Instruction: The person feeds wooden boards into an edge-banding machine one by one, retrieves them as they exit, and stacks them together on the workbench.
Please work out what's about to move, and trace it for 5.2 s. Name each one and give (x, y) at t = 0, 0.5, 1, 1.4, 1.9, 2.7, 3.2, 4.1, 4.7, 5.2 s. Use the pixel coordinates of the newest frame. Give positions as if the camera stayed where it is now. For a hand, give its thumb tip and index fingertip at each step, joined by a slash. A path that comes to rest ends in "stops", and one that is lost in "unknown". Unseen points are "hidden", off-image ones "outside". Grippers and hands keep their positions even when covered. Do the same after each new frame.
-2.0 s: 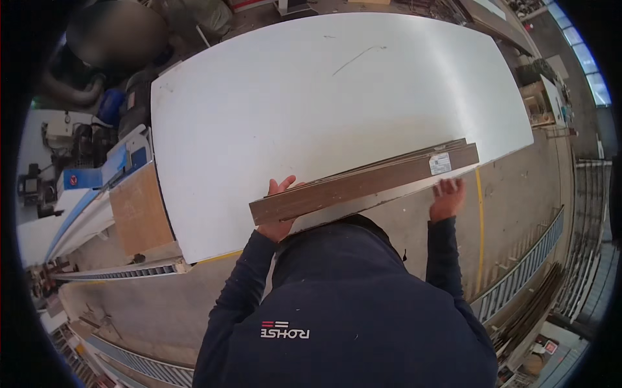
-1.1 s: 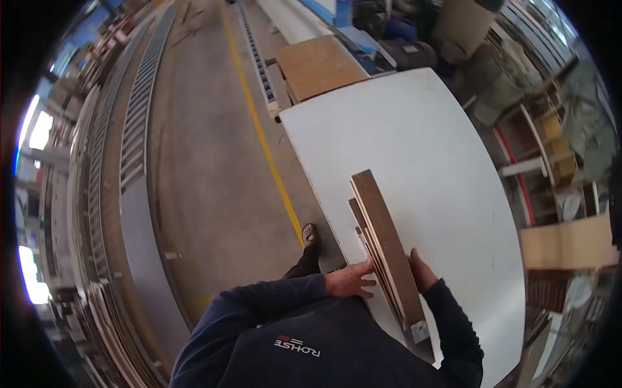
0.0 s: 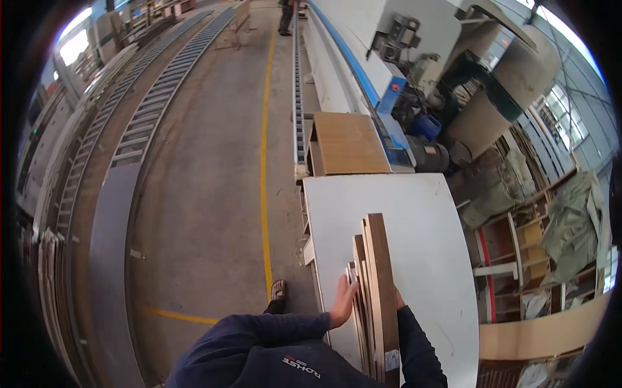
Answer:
stack of long brown boards: (379, 296) (381, 293) (378, 290) (379, 289) (381, 285) (362, 314) stops
left hand: (351, 279)/(358, 286) (359, 273)/(364, 276) (359, 271)/(362, 272) (358, 268)/(360, 268) (364, 275)/(364, 273) (317, 283)/(318, 276) (297, 203)/(297, 196) (392, 143)/(395, 135) (382, 157)/(385, 148) (382, 146)/(386, 146)
right hand: (381, 280)/(368, 280) (374, 275)/(366, 273) (376, 273)/(368, 268) (372, 272)/(364, 266) (379, 281)/(370, 278) (416, 327)/(409, 326) outside (311, 311)/(311, 314) (259, 358)/(265, 359) (274, 381)/(264, 365)

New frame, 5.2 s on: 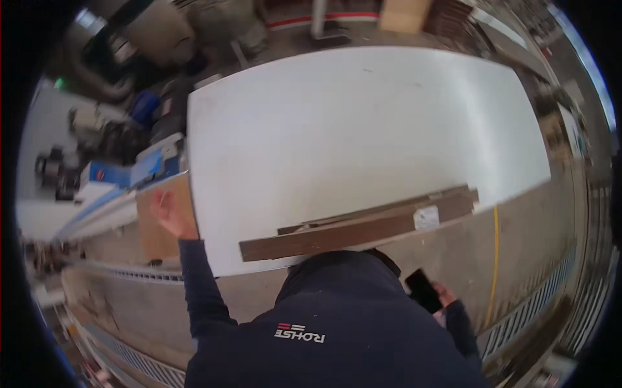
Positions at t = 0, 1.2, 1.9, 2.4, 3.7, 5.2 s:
smartphone: (423, 291) (418, 284) hidden hidden hidden (504, 181)
brown board with stickers: hidden hidden (173, 151) (190, 141) (379, 216) hidden
left hand: (162, 199)/(161, 190) (202, 177)/(197, 168) (198, 162)/(191, 149) (221, 132)/(218, 120) (357, 241)/(361, 206) (278, 241)/(274, 232)
right hand: (430, 287)/(413, 294) (433, 284)/(417, 283) (406, 263)/(403, 257) (405, 275)/(405, 272) (400, 232)/(403, 200) (480, 159)/(482, 147)

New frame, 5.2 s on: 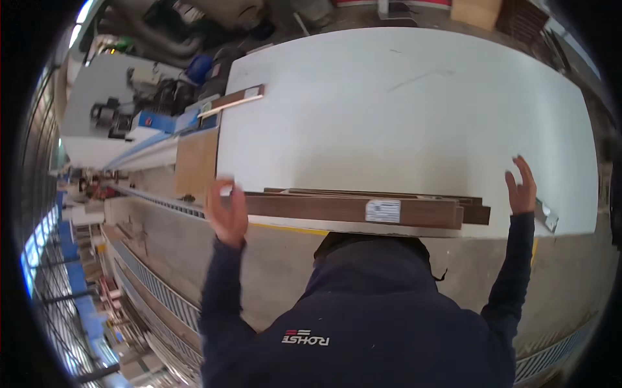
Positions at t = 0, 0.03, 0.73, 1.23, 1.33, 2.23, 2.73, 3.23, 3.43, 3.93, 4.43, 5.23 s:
stack of long brown boards: (360, 209) (360, 209) (360, 209) (360, 209) (360, 209) (360, 209) (360, 209) (315, 200) (317, 199) (314, 211) stops
brown board with stickers: (231, 100) (231, 100) (282, 96) (365, 163) (372, 172) (349, 186) (335, 181) (335, 183) stops
brown board with white label: hidden hidden hidden hidden hidden hidden hidden (209, 115) (209, 115) (209, 115) (227, 105) (303, 148)
left hand: (243, 193)/(240, 185) (239, 176)/(236, 166) (287, 105)/(290, 93) (352, 167)/(352, 152) (360, 176)/(360, 162) (312, 230)/(322, 221) (313, 210)/(330, 207) (284, 208)/(309, 189) (283, 209)/(309, 189) (302, 239)/(313, 232) (308, 291)/(310, 285) (294, 275)/(299, 269)
right hand: (511, 175)/(515, 159) (510, 177)/(515, 162) (469, 297)/(475, 292) (453, 265)/(460, 259) (454, 261)/(460, 255) (352, 170)/(354, 164) (343, 181)/(345, 170) (315, 175)/(317, 195) (318, 170)/(318, 190) (287, 133)/(291, 124) (267, 102)/(267, 93) (352, 152)/(341, 133)

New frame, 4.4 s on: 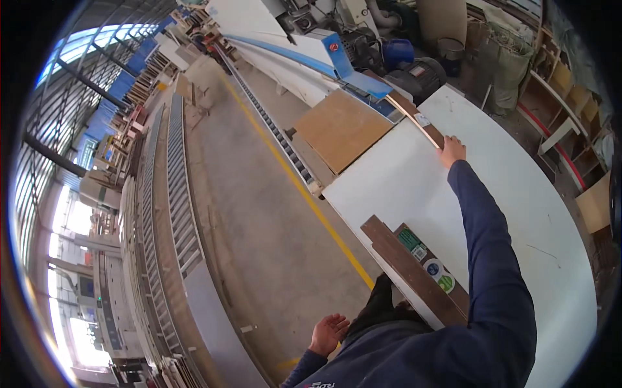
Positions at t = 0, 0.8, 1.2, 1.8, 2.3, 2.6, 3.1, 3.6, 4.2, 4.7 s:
stack of long brown boards: (413, 275) (413, 275) (413, 275) (413, 275) (413, 275) (413, 275) (413, 275) (413, 275) (440, 248) (443, 252)
brown board with white label: (418, 119) (461, 238) (447, 274) (437, 275) (428, 267) hidden hidden hidden hidden hidden
left hand: (330, 319)/(338, 317) (342, 305)/(349, 303) (365, 303)/(371, 301) (398, 279)/(413, 278) (343, 302)/(357, 303) (325, 325)/(335, 322) (334, 285)/(339, 283) (327, 262)/(329, 255) (397, 248)/(417, 262) (402, 247)/(430, 267)
right hand: (442, 150)/(448, 143) (476, 268)/(483, 249) (453, 292)/(461, 277) (445, 280)/(451, 284) (398, 219)/(406, 220) (413, 209)/(416, 209) (386, 171)/(377, 164) (416, 236)/(406, 209) (461, 257)/(461, 250) (448, 252)/(450, 248)

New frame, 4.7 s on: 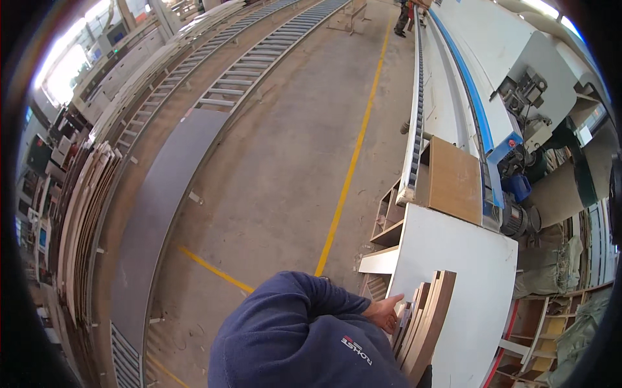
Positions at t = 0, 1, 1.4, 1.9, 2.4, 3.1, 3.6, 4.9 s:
stack of long brown boards: (424, 328) (422, 308) (430, 297) stops
left hand: (402, 294)/(398, 325) (397, 269)/(399, 294) (388, 273)/(388, 284) (401, 226)/(400, 235) (403, 227)/(400, 234) (404, 231)/(400, 241) (410, 230)/(406, 239) (400, 226)/(396, 236)
right hand: (414, 328)/(415, 327) (418, 311)/(418, 313) (422, 310)/(421, 307) (429, 306)/(424, 306) (435, 304)/(432, 304) (454, 298)/(455, 295) (457, 294)/(459, 290) (477, 252)/(485, 248)

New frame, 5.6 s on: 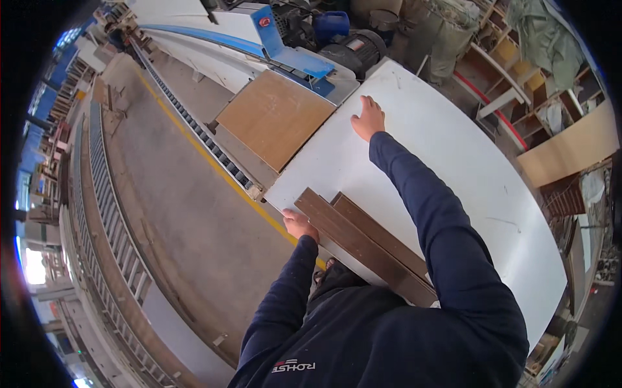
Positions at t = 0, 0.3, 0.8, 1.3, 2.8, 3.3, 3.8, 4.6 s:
brown board with white label: hidden hidden (341, 83) (363, 92) (383, 249) (379, 250) (384, 252) (384, 252)
left hand: (283, 211)/(295, 215) (279, 212)/(294, 213) (279, 215)/(291, 215) (283, 215)/(294, 217) (277, 208)/(287, 205) (280, 216)/(289, 214) stops
right hand: (356, 114)/(362, 99) (357, 115)/(362, 99) (355, 103)/(361, 87) (368, 102)/(375, 90) (431, 272)/(432, 255) (401, 251)/(402, 257) (384, 204)/(383, 206) (357, 101)/(365, 88)

